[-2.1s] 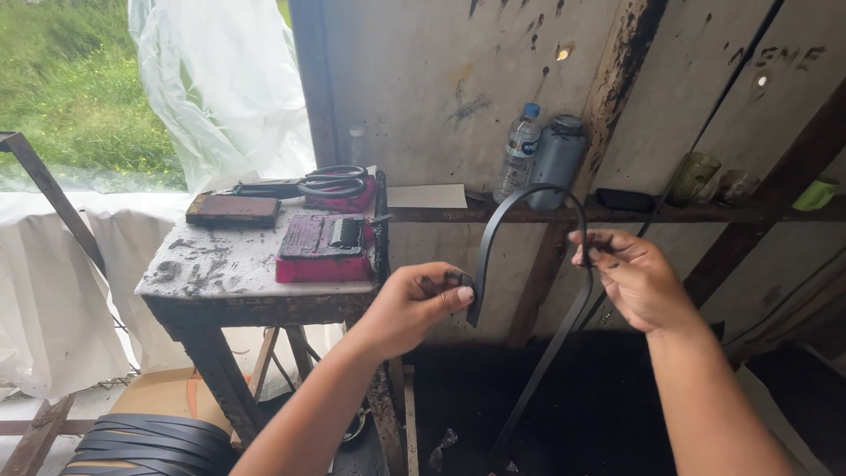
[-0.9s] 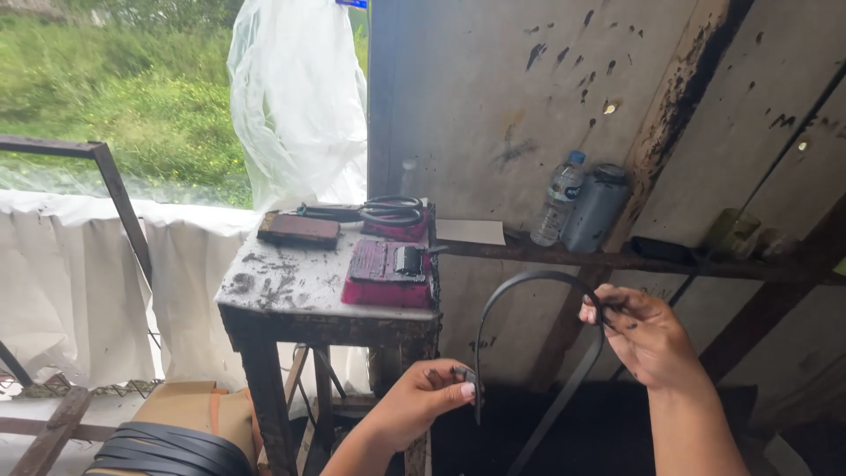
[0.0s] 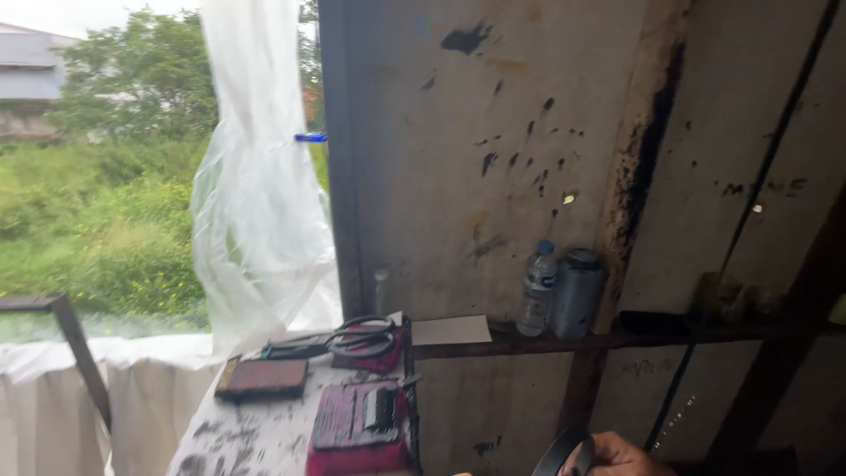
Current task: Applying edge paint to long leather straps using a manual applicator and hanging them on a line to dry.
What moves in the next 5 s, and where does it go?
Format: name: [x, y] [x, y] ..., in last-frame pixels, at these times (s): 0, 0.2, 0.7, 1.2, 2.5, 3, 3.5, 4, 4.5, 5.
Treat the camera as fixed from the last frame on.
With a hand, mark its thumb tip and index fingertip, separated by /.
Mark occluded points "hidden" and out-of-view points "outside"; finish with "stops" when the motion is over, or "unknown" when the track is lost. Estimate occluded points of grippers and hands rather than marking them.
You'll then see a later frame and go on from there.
long black leather strap: [560, 452] [570, 458] hidden hidden outside outside outside outside outside outside
left hand: [475, 475]/outside [487, 449]/[507, 473] [585, 361]/[568, 358] [635, 366]/[621, 350] unknown
right hand: [582, 465]/[567, 467] [570, 470]/[568, 470] [637, 354]/[613, 352] [674, 366]/[666, 355] outside outside outside outside outside unknown

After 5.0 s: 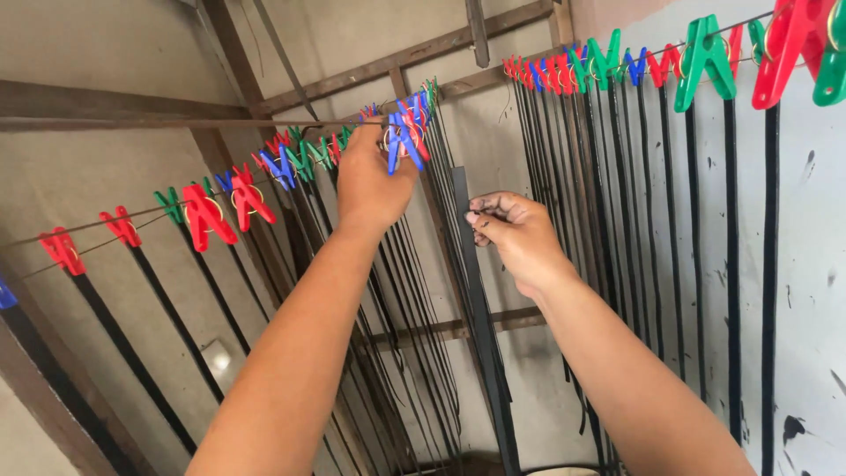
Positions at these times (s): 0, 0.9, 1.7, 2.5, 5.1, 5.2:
long black leather strap: [486, 337] [497, 307] [482, 297] [458, 300] hidden hidden
left hand: [410, 158]/[396, 135] [381, 140]/[399, 118] [397, 132]/[407, 112] [376, 112]/[386, 112] unknown
right hand: [472, 218]/[469, 207] [464, 188]/[462, 169] [450, 187]/[443, 171] [450, 241]/[435, 232] outside outside

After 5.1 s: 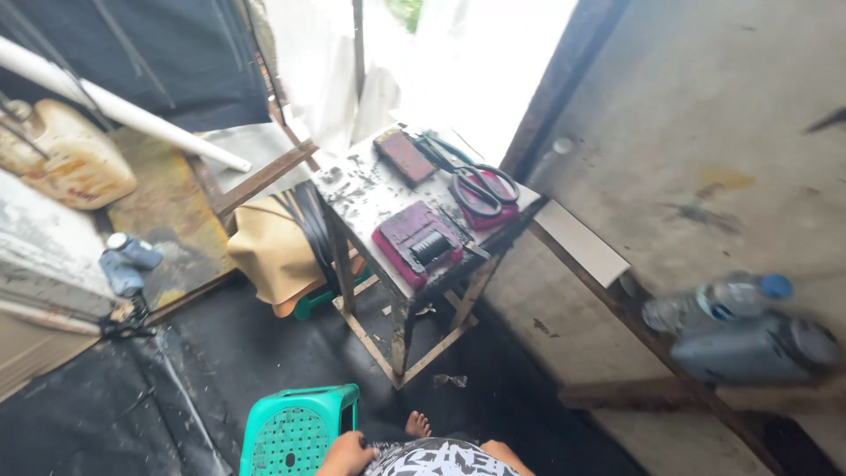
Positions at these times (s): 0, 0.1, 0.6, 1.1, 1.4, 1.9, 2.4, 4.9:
long black leather strap: hidden hidden hidden hidden hidden hidden [310, 222] [296, 276]
left hand: [380, 450]/[364, 441] [375, 435]/[366, 428] [369, 406]/[350, 408] [342, 333]/[332, 334] [324, 314]/[319, 296] [319, 262]/[319, 259] [327, 221]/[322, 221] [228, 199]/[235, 196]
right hand: [481, 452]/[482, 459] [478, 441]/[479, 447] [454, 396]/[452, 386] [415, 372]/[428, 376] [409, 364]/[425, 351] [388, 409]/[397, 400] [388, 405]/[394, 399] unknown

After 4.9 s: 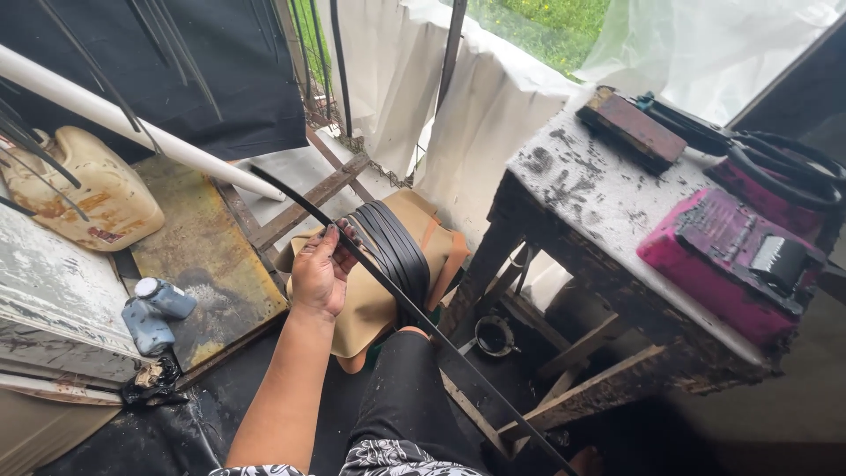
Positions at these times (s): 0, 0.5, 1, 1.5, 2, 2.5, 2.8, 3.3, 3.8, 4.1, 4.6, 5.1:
long black leather strap: [430, 328] [415, 351] [629, 474] [650, 471] [716, 441] [674, 403] [638, 311] [578, 126] [583, 122] [575, 126] [593, 154] [687, 211]
left hand: [332, 226]/[342, 221] [283, 222]/[285, 221] unknown

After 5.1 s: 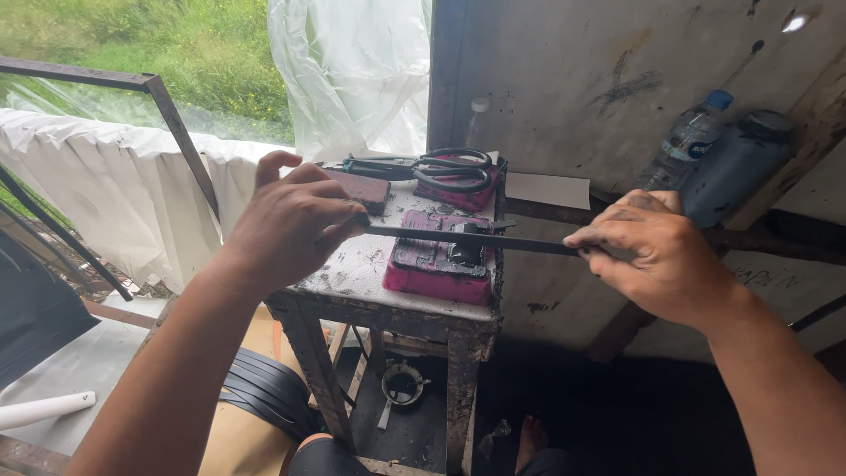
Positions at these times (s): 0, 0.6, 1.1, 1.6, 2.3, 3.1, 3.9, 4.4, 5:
long black leather strap: [410, 233] [513, 246] [520, 249] [478, 269] [474, 266] [456, 233] [342, 214] [427, 229] [533, 245]
left hand: [366, 225]/[358, 231] [452, 237]/[439, 247] [456, 239]/[448, 244] [416, 264]/[397, 272] [412, 261]/[400, 269] [382, 224]/[371, 235] [258, 202]/[254, 203] [342, 212]/[337, 221] [451, 228]/[444, 240]
right hand: [585, 258]/[573, 246] [685, 275]/[671, 264] [700, 283]/[688, 272] [657, 278]/[639, 268] [644, 268]/[628, 259] [610, 249]/[598, 238] [471, 238]/[454, 227] [557, 243]/[542, 238] [676, 269]/[662, 259]

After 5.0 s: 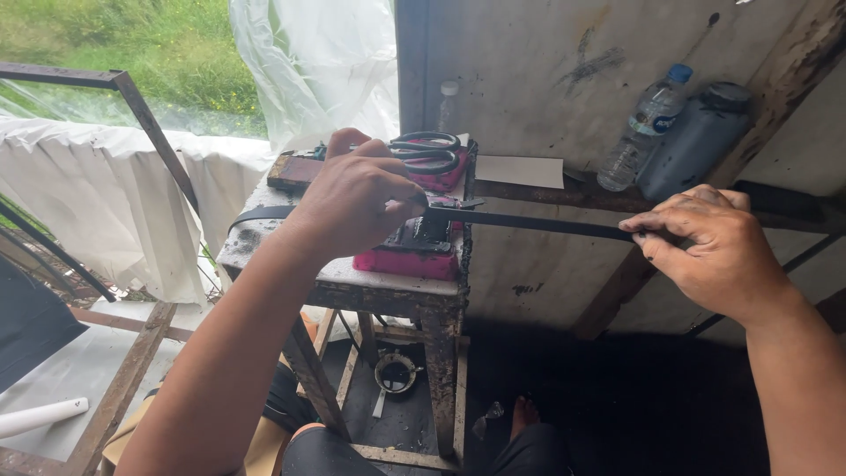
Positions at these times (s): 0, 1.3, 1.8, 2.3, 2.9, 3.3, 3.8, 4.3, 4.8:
long black leather strap: [502, 221] [435, 210] [363, 210] [422, 216] [510, 227] [525, 212] [513, 203] [438, 200] [384, 210]
left hand: [421, 208]/[415, 219] [375, 204]/[384, 194] [287, 209]/[290, 193] [343, 211]/[340, 207] [438, 219]/[429, 219] [456, 191]/[447, 194] [476, 188]/[474, 184] [377, 198]/[382, 186] [305, 206]/[308, 196]
right hand: [640, 238]/[627, 229] [510, 213]/[494, 209] [471, 213]/[453, 209] [536, 221]/[513, 217] [636, 239]/[606, 231] [636, 238]/[608, 231] [591, 218]/[557, 215] [527, 207]/[506, 198] [496, 216]/[474, 213]

